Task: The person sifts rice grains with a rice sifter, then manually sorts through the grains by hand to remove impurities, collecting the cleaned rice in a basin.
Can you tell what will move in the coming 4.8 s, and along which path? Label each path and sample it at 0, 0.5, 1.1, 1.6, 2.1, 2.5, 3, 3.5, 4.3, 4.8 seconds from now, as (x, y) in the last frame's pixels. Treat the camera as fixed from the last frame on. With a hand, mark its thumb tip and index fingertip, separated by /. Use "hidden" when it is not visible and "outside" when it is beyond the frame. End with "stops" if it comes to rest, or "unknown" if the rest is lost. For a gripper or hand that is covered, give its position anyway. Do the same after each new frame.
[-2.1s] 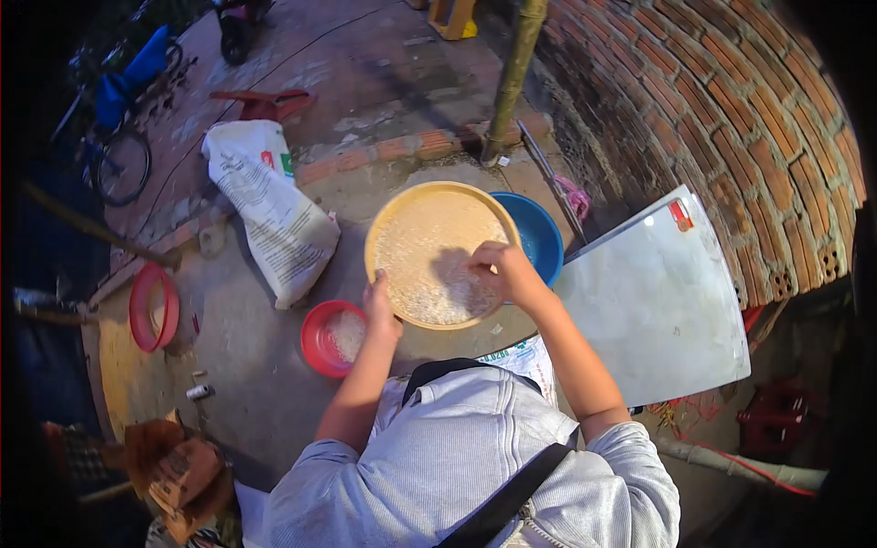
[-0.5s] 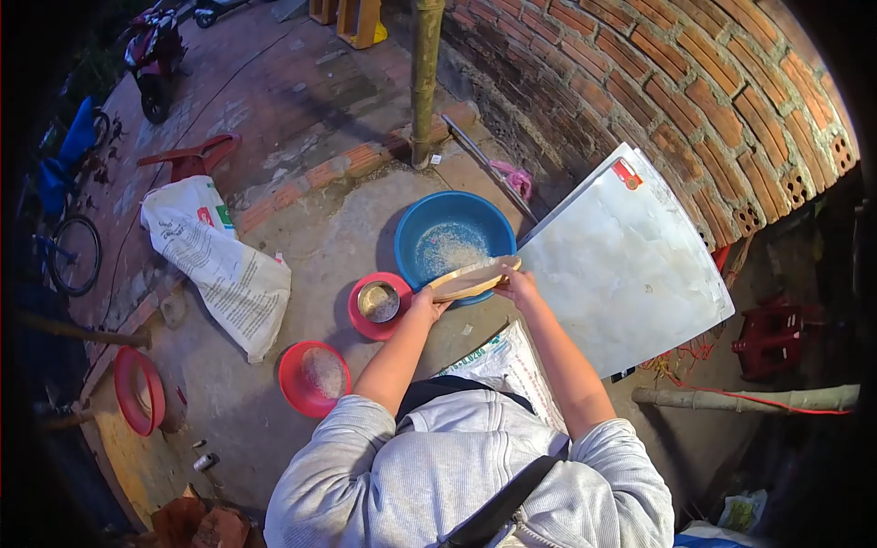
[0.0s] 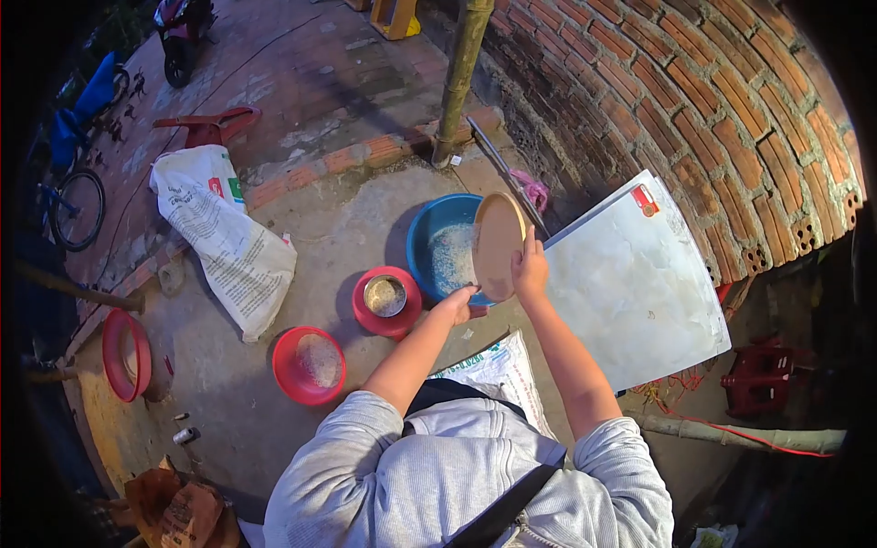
round yellow rice sifter: (499, 247) (477, 250) (490, 294) (494, 296) (512, 298) (496, 296) (535, 295) (525, 298) (524, 291) (526, 285)
red plastic basin of rice: (308, 366) (308, 366) (302, 363) (296, 357) (311, 301) (448, 230) (564, 229) (577, 234) (541, 203) (427, 220)
left hand: (479, 286)/(479, 286) (384, 350)/(392, 349) (329, 383)/(344, 391) (333, 369)/(334, 367) (317, 351)/(311, 343) (394, 287)/(391, 272) (468, 263)/(466, 249) (475, 262)/(473, 244) (462, 253)/(464, 243) (405, 269)/(413, 264)
right hand: (519, 252)/(533, 226) (503, 266)/(490, 244) (524, 312)/(519, 313) (529, 317)/(521, 318) (553, 316)/(546, 313) (546, 308)/(532, 306) (590, 316)/(572, 306) (584, 313)/(565, 308) (581, 308)/(564, 301) (580, 309)/(564, 301)

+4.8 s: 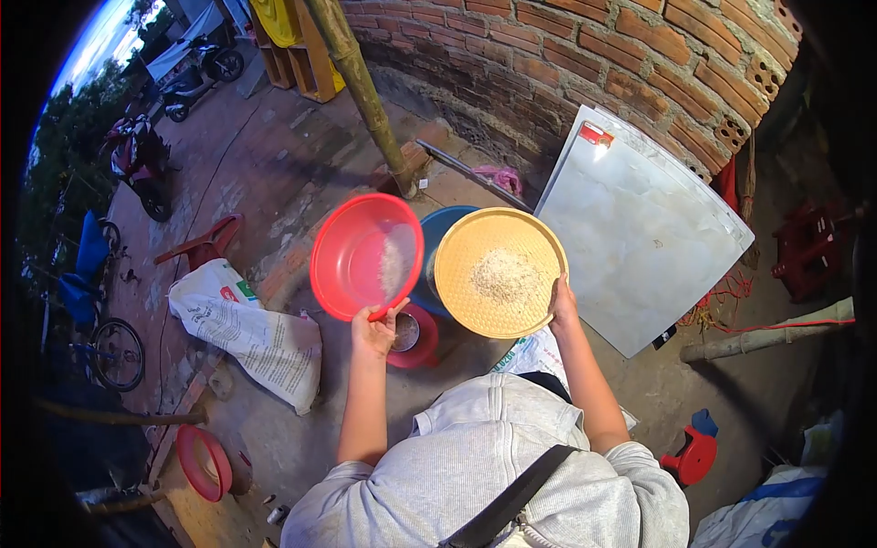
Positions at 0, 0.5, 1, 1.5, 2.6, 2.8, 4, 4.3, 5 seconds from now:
red plastic basin of rice: (366, 258) (333, 340) (355, 389) (368, 400) stops
left hand: (376, 304)/(386, 297) (361, 361)/(366, 351) (368, 406)/(376, 397) (378, 404)/(384, 396) (527, 335)/(532, 328) (510, 329)/(508, 329) (419, 295)/(424, 289) (448, 277)/(460, 277) (434, 279)/(447, 274)
right hand: (563, 272)/(548, 271) (555, 277)/(545, 274) (552, 276)/(543, 275) (545, 282)/(534, 283) (574, 279)/(557, 282) (570, 279)/(553, 281) (564, 279)/(552, 288) (573, 276)/(564, 283) (537, 294)/(532, 279)

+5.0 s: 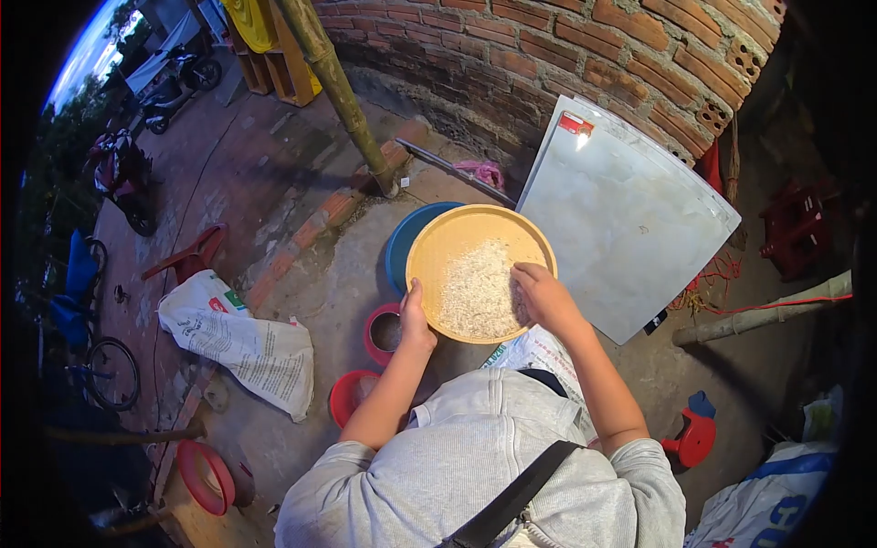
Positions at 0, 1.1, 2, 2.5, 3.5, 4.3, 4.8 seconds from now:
round yellow rice sifter: (481, 273) (385, 294) (396, 294) (445, 274) (496, 271) (447, 272) (456, 272)
left hand: (418, 278)/(431, 273) (342, 334)/(353, 323) (344, 327)/(357, 317) (384, 280)/(407, 278) (434, 278)/(441, 275) (389, 279)/(398, 274) (400, 282)/(396, 279)
right hand: (523, 288)/(516, 272) (456, 268)/(454, 264) (466, 242)/(450, 258) (511, 256)/(499, 265) (558, 247)/(547, 250) (516, 260)/(513, 254) (519, 253)/(519, 241)

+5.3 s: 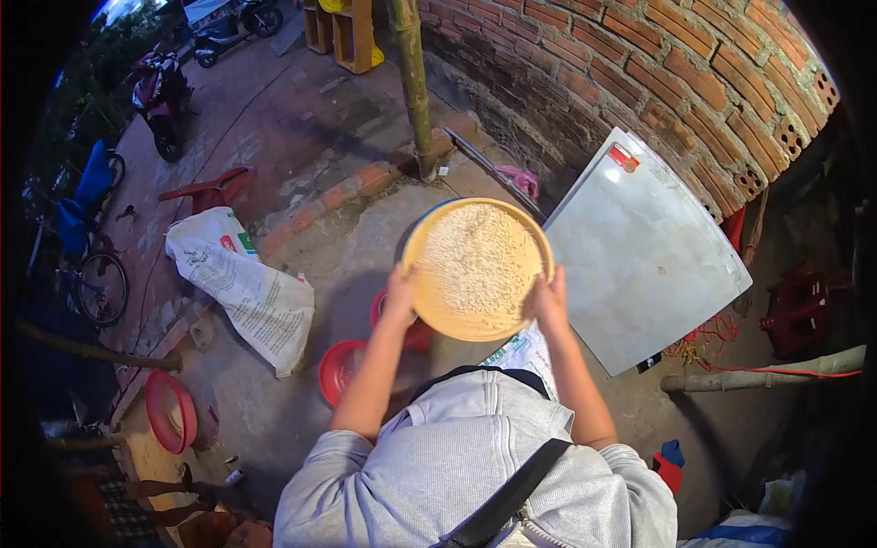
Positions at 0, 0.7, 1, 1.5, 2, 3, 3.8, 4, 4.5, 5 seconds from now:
round yellow rice sifter: (477, 269) (493, 272) (524, 267) (536, 270) (555, 279) (495, 277) (424, 273) (379, 275) (306, 318) (390, 289)
left hand: (419, 264)/(422, 262) (504, 237)/(509, 220) (522, 289)/(525, 281) (493, 279)/(497, 273) (468, 225)/(459, 207) (434, 261)/(441, 257) (361, 284)/(366, 278) (322, 300)/(326, 293) (271, 355)/(273, 348) (335, 309)/(338, 303)
right hand: (539, 275)/(540, 266) (557, 275)/(555, 269) (581, 284)/(580, 280) (586, 290)/(586, 288) (602, 303)/(603, 301) (513, 251)/(510, 232) (446, 284)/(435, 279) (403, 286)/(397, 281) (387, 286)/(376, 276) (439, 256)/(432, 258)

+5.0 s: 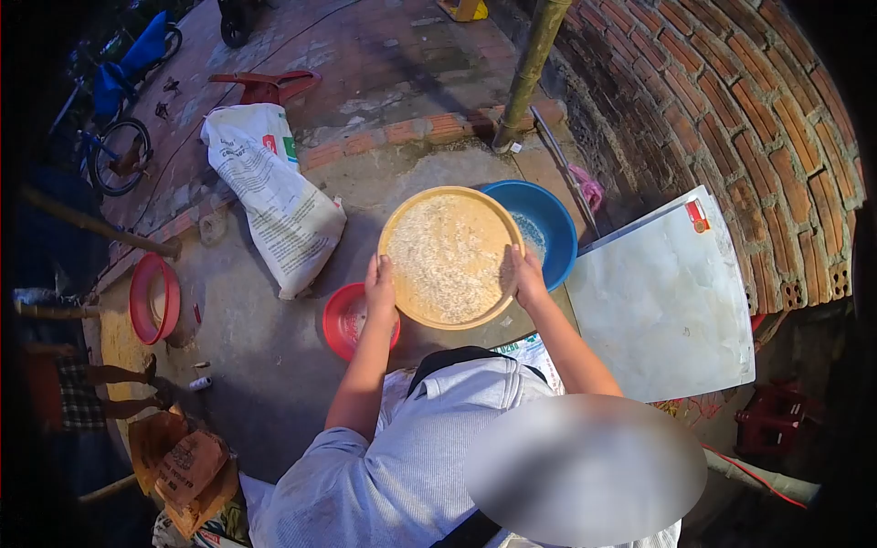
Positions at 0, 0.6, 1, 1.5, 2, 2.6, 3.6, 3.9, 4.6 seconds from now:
round yellow rice sifter: (451, 258) (485, 260) (505, 266) (532, 286) (524, 281) (534, 275) (396, 247) (359, 263) (391, 261)
left hand: (383, 258)/(387, 251) (476, 272)/(478, 250) (480, 274)/(484, 270) (440, 252)/(438, 243) (476, 248)/(477, 248) (480, 245)/(487, 243) (335, 262)/(340, 255) (305, 290)/(311, 281) (332, 278)/(339, 272)
right hand: (514, 244)/(504, 241) (544, 262)/(536, 258) (559, 276)/(551, 272) (579, 304)/(573, 300) (576, 298)/(569, 293) (538, 294)/(555, 270) (481, 254)/(479, 249) (448, 262)/(445, 259) (463, 238)/(447, 245)

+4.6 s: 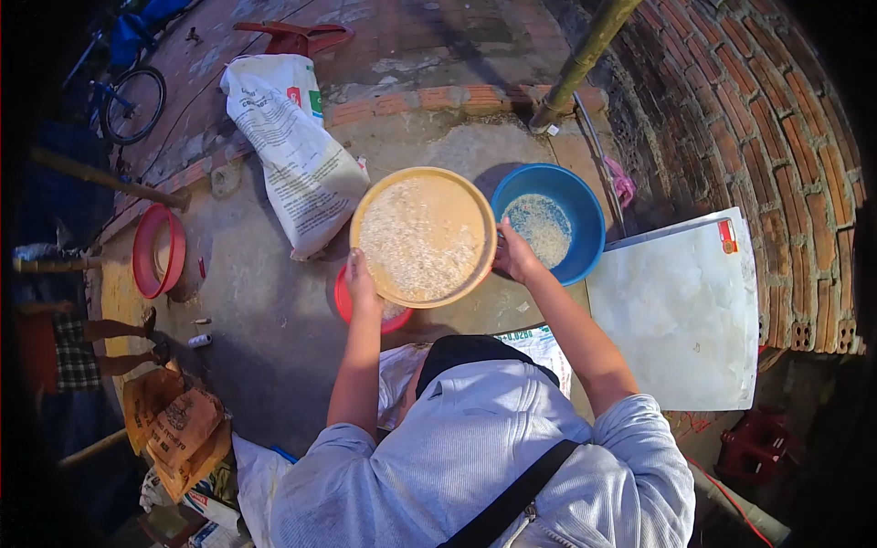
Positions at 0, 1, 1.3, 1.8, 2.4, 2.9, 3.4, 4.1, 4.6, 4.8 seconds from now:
round yellow rice sifter: (423, 237) (517, 265) (536, 269) (544, 270) (510, 264) (443, 252) (392, 241) (539, 263) (586, 288) (621, 320)
left hand: (357, 249)/(364, 242) (490, 272)/(491, 268) (475, 235)/(475, 231) (490, 236)/(489, 233) (452, 242)/(455, 236) (381, 254)/(386, 248) (327, 257)/(334, 248) (502, 215)/(509, 218) (546, 235)/(553, 235) (594, 270)/(598, 269)
right hand: (502, 222)/(483, 226) (580, 271)/(569, 270) (593, 284)/(583, 278) (598, 289)/(588, 284) (511, 259)/(518, 237) (495, 249)/(491, 243) (472, 246)/(471, 223) (607, 270)/(605, 258) (642, 304)/(637, 296) (662, 330)/(655, 322)

